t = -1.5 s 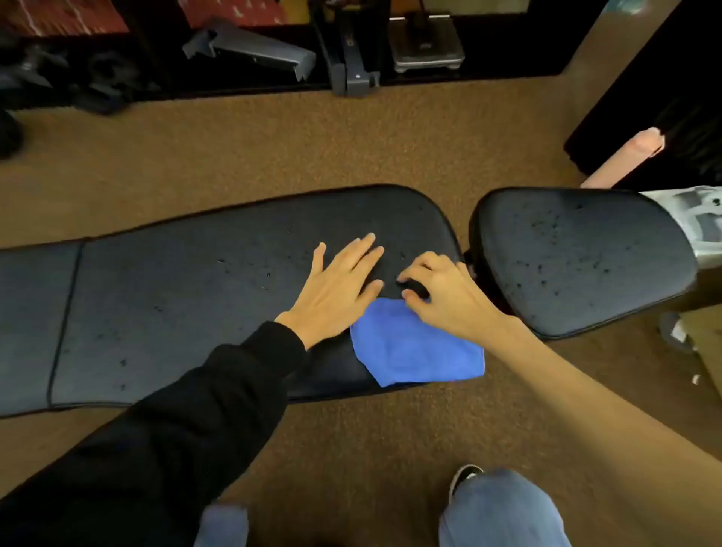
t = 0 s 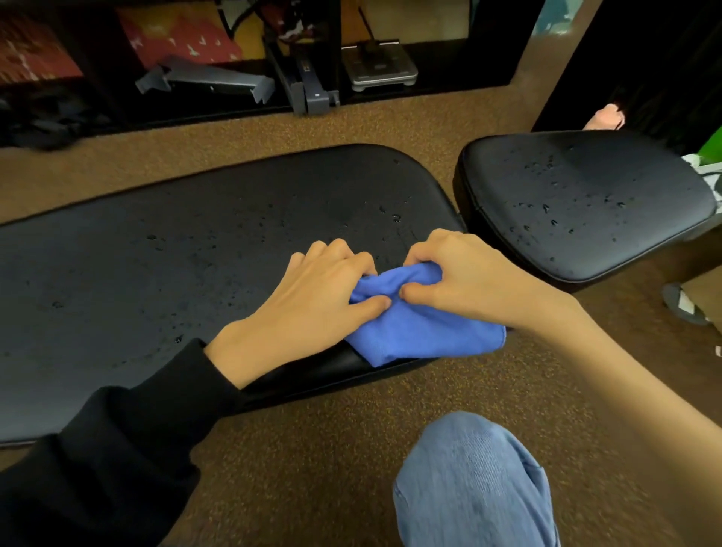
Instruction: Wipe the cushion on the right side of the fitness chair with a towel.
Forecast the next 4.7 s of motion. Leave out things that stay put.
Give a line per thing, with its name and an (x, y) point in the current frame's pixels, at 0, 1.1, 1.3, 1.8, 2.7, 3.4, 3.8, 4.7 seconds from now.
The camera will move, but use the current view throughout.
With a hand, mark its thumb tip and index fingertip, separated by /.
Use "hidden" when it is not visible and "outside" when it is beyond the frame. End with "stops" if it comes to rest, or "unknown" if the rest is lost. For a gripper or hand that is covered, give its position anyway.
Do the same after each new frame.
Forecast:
blue towel: (423, 321) outside (692, 218) (701, 177) (667, 157) (641, 153) (653, 162) (641, 157)
left hand: (388, 294)/(369, 287) (632, 127)/(608, 102) (524, 143)/(501, 111) (512, 153)/(482, 127) stops
right hand: (404, 284)/(406, 280) outside (695, 171)/(708, 141) (652, 131)/(665, 121) (622, 129)/(637, 103) (592, 123)/(593, 111) (609, 142)/(604, 128) (604, 126)/(604, 114)

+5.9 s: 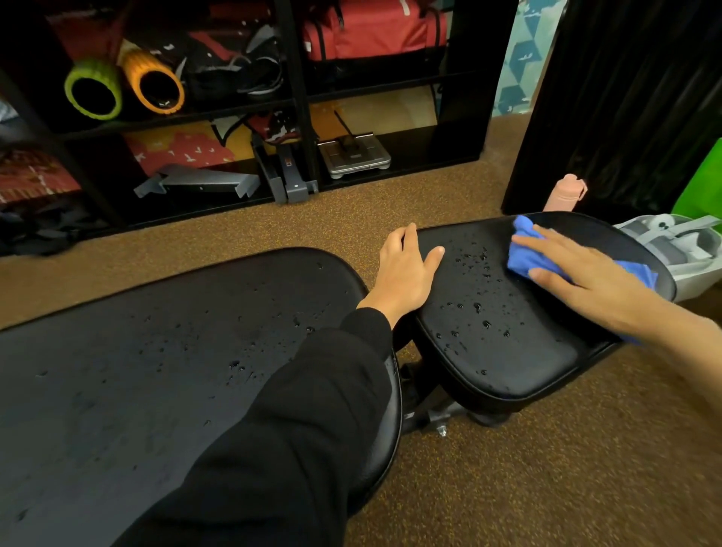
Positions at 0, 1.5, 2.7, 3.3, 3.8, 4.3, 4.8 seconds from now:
blue towel: (575, 271) (593, 302) (519, 247) (544, 249) (540, 288) (602, 267) (617, 267)
right hand: (530, 268)/(514, 235) (561, 273)/(548, 248) (483, 212)/(476, 203) (505, 217)/(498, 206) (507, 267)/(488, 235) (564, 245)/(568, 224) (599, 234)/(602, 227)

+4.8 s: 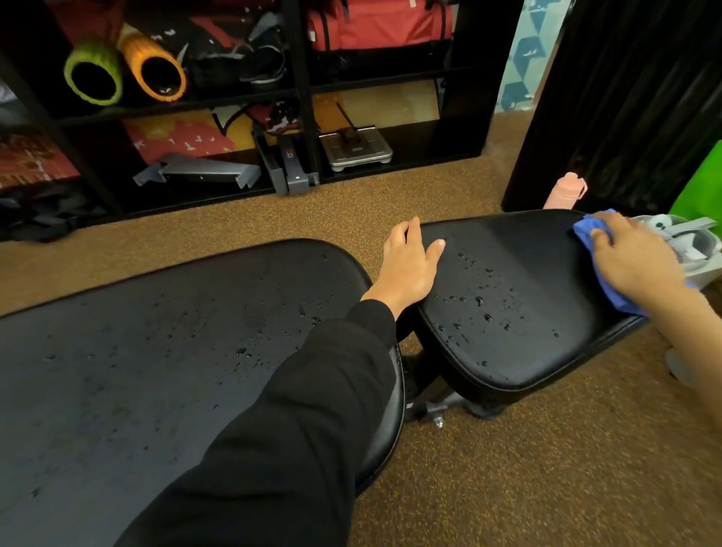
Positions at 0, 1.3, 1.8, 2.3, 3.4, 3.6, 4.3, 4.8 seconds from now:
blue towel: (615, 265) (501, 273) (466, 258) (499, 261) (470, 307) (506, 307) (488, 327) (467, 311)
left hand: (440, 239)/(413, 218) (417, 258)/(404, 231) (409, 255)/(404, 228) (405, 255)/(405, 227) (397, 259)/(405, 228) (397, 258)/(403, 228) (395, 260)/(402, 229) (393, 264)/(404, 229)
right hand: (598, 233)/(601, 226) (469, 253)/(452, 234) (431, 230)/(423, 213) (466, 232)/(453, 217) (431, 282)/(412, 257) (475, 275)/(456, 253) (450, 301)/(433, 272) (424, 293)/(417, 259)

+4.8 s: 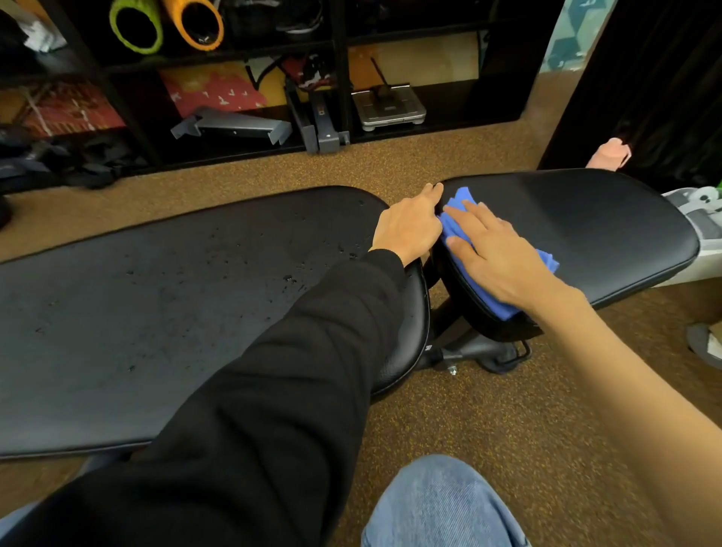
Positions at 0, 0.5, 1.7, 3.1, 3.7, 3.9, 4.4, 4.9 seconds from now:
blue towel: (492, 257) (506, 237) (555, 291) (561, 257) (582, 201) (528, 202) (644, 224) (597, 258)
left hand: (425, 212)/(438, 180) (431, 206)/(439, 180) (435, 201)/(438, 179) (437, 204)/(443, 179) (438, 202)/(442, 178) (439, 202)/(442, 178) (437, 201)/(442, 176) (436, 209)/(443, 183)
right hand: (453, 238)/(449, 208) (473, 215)/(462, 190) (513, 288)/(497, 260) (517, 231)/(502, 218) (546, 167)/(557, 169) (483, 177)/(481, 169) (628, 189)/(637, 186) (568, 220)/(571, 210)

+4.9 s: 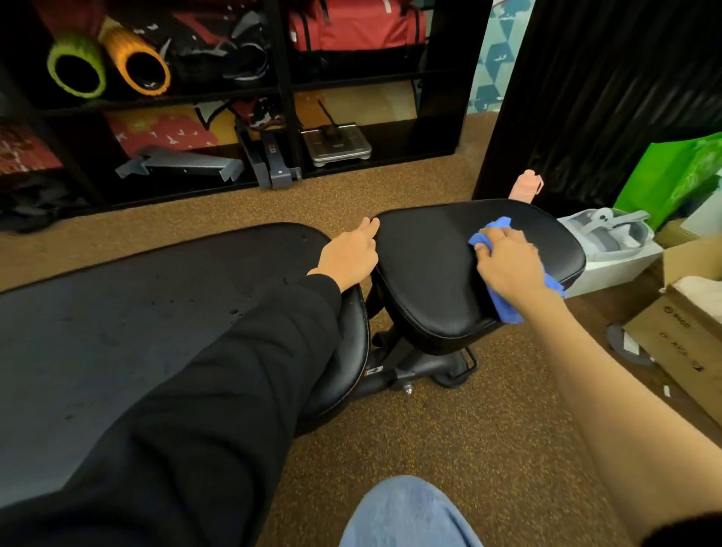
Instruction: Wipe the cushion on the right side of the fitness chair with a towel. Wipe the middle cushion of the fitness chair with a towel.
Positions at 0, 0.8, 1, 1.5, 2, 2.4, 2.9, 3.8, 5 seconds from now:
blue towel: (510, 274) (425, 317) (426, 332) (242, 318) (237, 330) (358, 325) (350, 308) (344, 337) (348, 327)
left hand: (371, 240)/(377, 216) (299, 276)/(321, 271) (268, 285)/(294, 281) (194, 274)/(241, 289) (227, 323)/(244, 289) (221, 332)/(221, 295) (219, 339)/(219, 305) (213, 343)/(217, 306) (213, 342)/(218, 308)
right hand: (483, 243)/(486, 234) (396, 314)/(379, 298) (396, 325)/(379, 310) (190, 247)/(196, 238) (194, 270)/(208, 244) (338, 279)/(328, 251) (334, 273)/(339, 281) (326, 307)/(323, 288) (314, 295)/(316, 279)

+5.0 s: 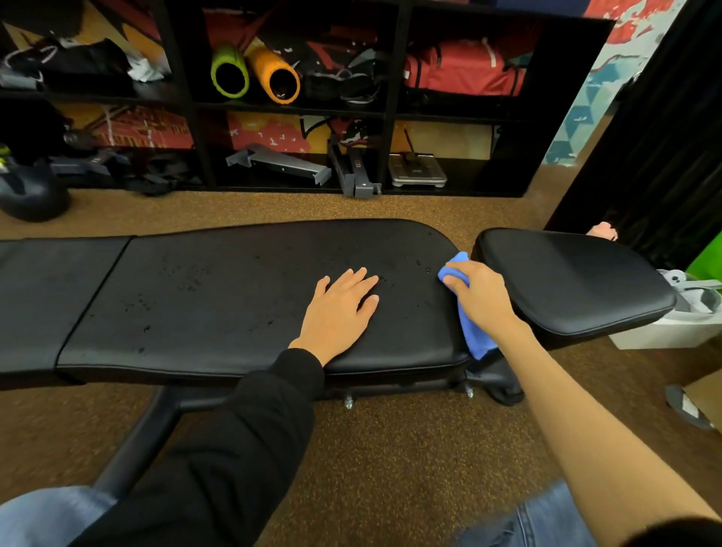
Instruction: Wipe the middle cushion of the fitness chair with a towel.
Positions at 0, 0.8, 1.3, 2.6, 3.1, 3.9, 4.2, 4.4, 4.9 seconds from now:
blue towel: (469, 309) (466, 310) (466, 344) (446, 351) (458, 318) (436, 326) (434, 359) (431, 327) (418, 367)
left hand: (375, 293)/(374, 271) (341, 300)/(343, 275) stops
right hand: (448, 277)/(446, 266) (447, 276)/(447, 264) (440, 315)/(434, 298) (398, 337)/(394, 309) (412, 288)/(420, 293) (388, 302)/(387, 280) (394, 341)/(381, 315) (400, 296)/(398, 287) (384, 353)/(365, 320)

